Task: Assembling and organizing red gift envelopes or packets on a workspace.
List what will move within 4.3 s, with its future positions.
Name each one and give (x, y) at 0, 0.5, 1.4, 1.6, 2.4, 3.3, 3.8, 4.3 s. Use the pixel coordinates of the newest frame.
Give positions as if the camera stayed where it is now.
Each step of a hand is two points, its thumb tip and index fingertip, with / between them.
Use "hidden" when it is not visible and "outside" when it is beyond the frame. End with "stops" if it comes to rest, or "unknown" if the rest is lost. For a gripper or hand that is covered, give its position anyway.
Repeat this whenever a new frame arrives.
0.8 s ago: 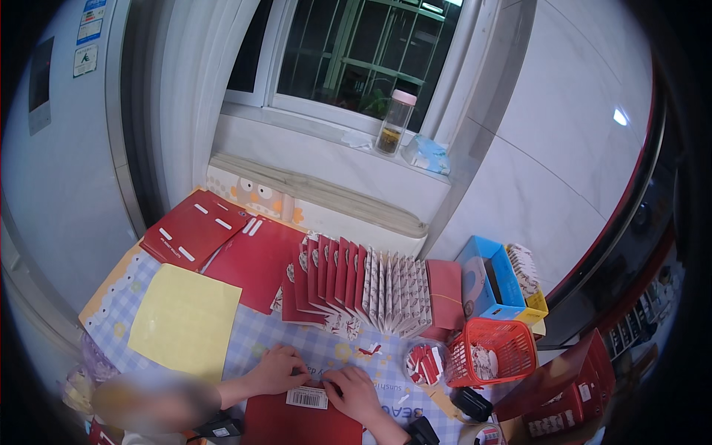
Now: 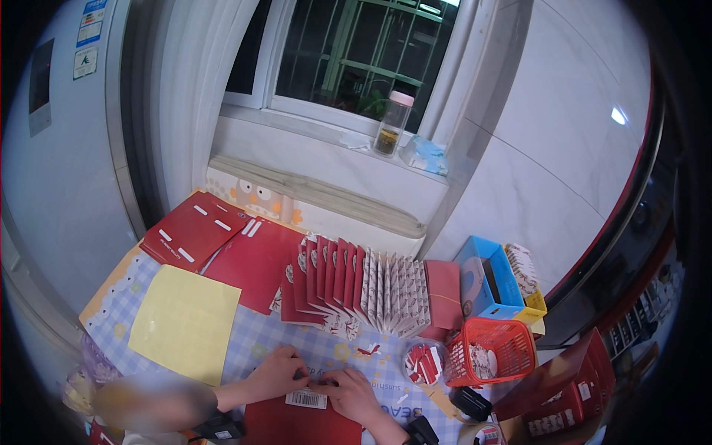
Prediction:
left hand: (307, 383)/(304, 379) (303, 379)/(294, 356) (298, 381)/(292, 373) (296, 383)/(294, 377) (297, 388)/(289, 378) (296, 395)/(286, 381) (297, 396)/(288, 381) (305, 384)/(299, 370)
right hand: (332, 393)/(311, 386) (332, 393)/(312, 385) (332, 392)/(312, 381) (328, 388)/(318, 375) (323, 386)/(313, 380) (315, 389)/(312, 381) (313, 387)/(311, 384) (328, 379)/(324, 372)

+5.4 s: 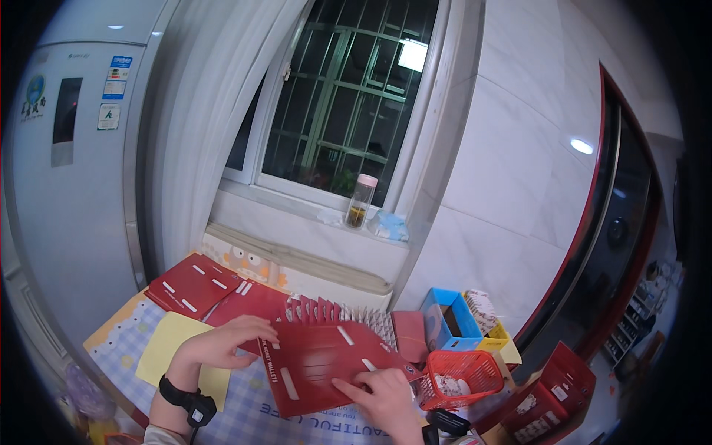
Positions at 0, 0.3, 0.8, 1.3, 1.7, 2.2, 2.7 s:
red cardboard envelope with barcode label: (328, 364) (315, 386) (300, 402) (304, 407) (307, 420) stops
left hand: (261, 360)/(274, 342) (270, 343)/(266, 332) (271, 388)/(265, 365) (275, 406)/(271, 368) (283, 414)/(289, 372) (282, 407)/(287, 397) (280, 422)/(277, 413)
right hand: (359, 394)/(336, 381) (312, 411)/(308, 395) (309, 408)/(309, 392) (313, 384)/(320, 371) (321, 412)/(324, 378) (325, 410)/(322, 401) (316, 427)/(312, 418)

